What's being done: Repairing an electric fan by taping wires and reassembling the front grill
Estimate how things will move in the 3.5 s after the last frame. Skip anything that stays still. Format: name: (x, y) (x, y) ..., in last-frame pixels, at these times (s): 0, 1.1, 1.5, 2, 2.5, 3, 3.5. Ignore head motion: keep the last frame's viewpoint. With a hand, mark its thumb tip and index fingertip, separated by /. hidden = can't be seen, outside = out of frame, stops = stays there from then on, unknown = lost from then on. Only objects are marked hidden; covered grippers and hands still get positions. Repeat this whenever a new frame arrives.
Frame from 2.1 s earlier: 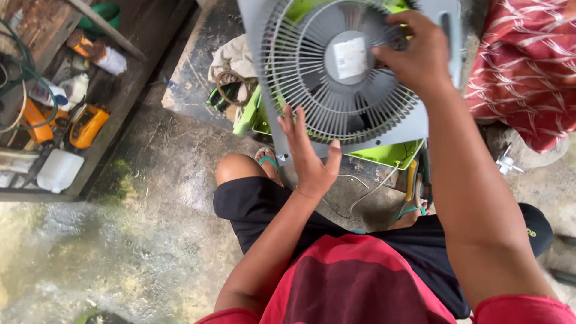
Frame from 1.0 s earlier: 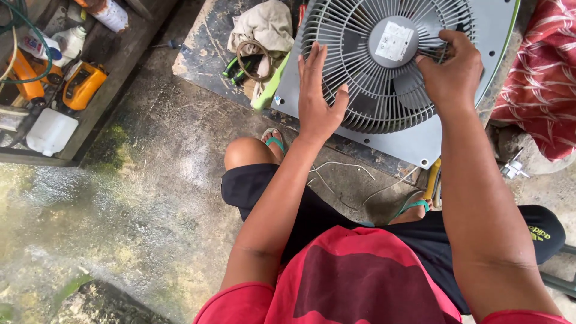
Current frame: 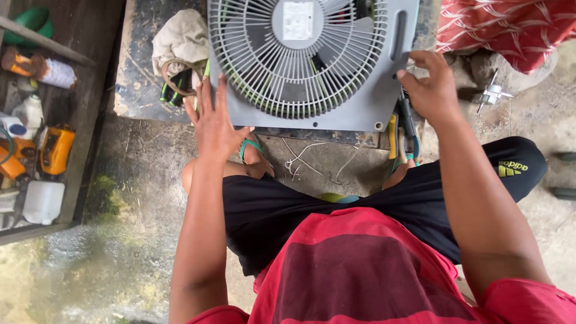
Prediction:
left hand: (251, 131)/(220, 77) (260, 123)/(215, 64) (253, 120)/(221, 62) (251, 121)/(227, 76) (251, 125)/(228, 82) (243, 136)/(230, 125) (240, 120)/(238, 126)
right hand: (402, 74)/(408, 56) (400, 65)/(404, 47) (402, 69)/(405, 52) (399, 69)/(414, 44) (394, 63)/(403, 39) (263, 94)/(258, 63) (248, 102)/(224, 47)

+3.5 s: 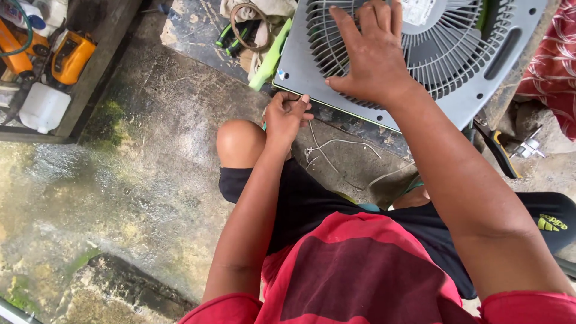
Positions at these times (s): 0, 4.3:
gray power cord: (392, 173) (412, 148)
left hand: (306, 96)/(299, 100) (434, 158)/(433, 161)

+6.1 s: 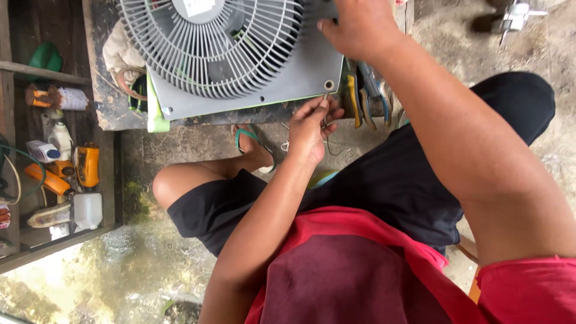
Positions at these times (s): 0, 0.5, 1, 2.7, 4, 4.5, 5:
gray plastic fan grill: hidden outside outside (199, 18) hidden hidden (209, 33)
left hand: (327, 101)/(328, 98) (328, 103)/(328, 95) (328, 107)/(328, 101) (323, 103)/(324, 105) (320, 103)/(324, 84) (313, 109)/(322, 90) (316, 112)/(320, 100)

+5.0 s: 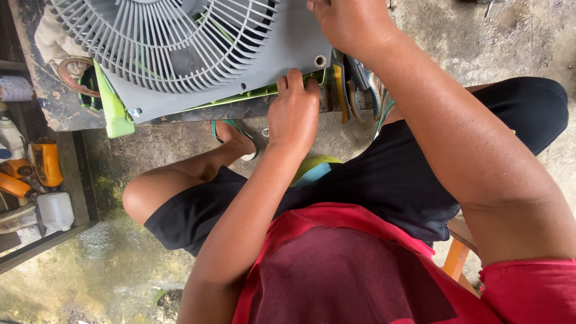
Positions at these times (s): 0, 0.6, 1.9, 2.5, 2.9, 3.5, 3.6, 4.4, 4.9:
gray plastic fan grill: (167, 16) (165, 19) (164, 20) (169, 30) (171, 37) (185, 40) (186, 37) outside outside
gray power cord: hidden hidden (314, 91) (316, 116) stops
left hand: (301, 107)/(305, 94) (306, 102)/(310, 80) (310, 109)/(312, 89) (288, 88)/(299, 95) (271, 88)/(290, 95) (233, 96)/(244, 101) (214, 101)/(230, 103) (188, 112)/(199, 110) (191, 109)/(200, 108)
right hand: (317, 0)/(328, 10) (309, 19)/(320, 4) (313, 35)/outside (313, 44)/(309, 11) (315, 47)/(309, 11) (316, 47)/(310, 10) (317, 47)/(309, 10) (314, 54)/(304, 25) (132, 123)/(91, 94)

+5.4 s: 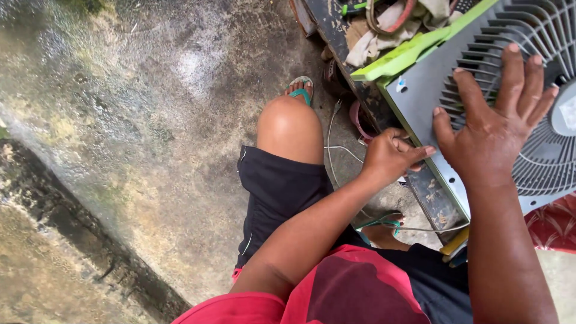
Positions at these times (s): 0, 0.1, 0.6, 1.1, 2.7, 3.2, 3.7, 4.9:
gray plastic fan grill: (560, 110) (564, 107) outside outside outside outside (535, 136) outside
left hand: (433, 149)/(411, 136) (430, 147)/(412, 136) (432, 145)/(407, 133) (432, 147)/(408, 132) (404, 110)/(392, 75) (399, 98)/(387, 73) (412, 129)/(423, 90) (533, 230)/(567, 193)
right hand: (442, 109)/(455, 76) (440, 107)/(455, 74) outside outside outside (568, 172)/outside outside (536, 217)/(571, 208)

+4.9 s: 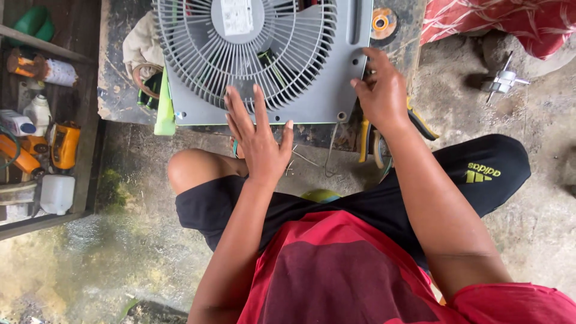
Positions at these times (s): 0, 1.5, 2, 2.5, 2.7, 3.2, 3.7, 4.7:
gray plastic fan grill: (238, 17) (245, 28) stops
dark-handled screwdriver: (395, 122) (395, 122) (395, 122) (395, 122) (395, 122) (389, 114) (389, 126) (356, 115)
left hand: (291, 119)/(258, 88) (145, 16)/(142, 10) unknown
right hand: (355, 81)/(364, 51) (403, 72)/(401, 62) (396, 58)/(396, 49) (397, 69)/(396, 63) (403, 81)/(401, 77) (389, 130)/(397, 126) (389, 140)/(391, 133) (356, 121)/(358, 110)

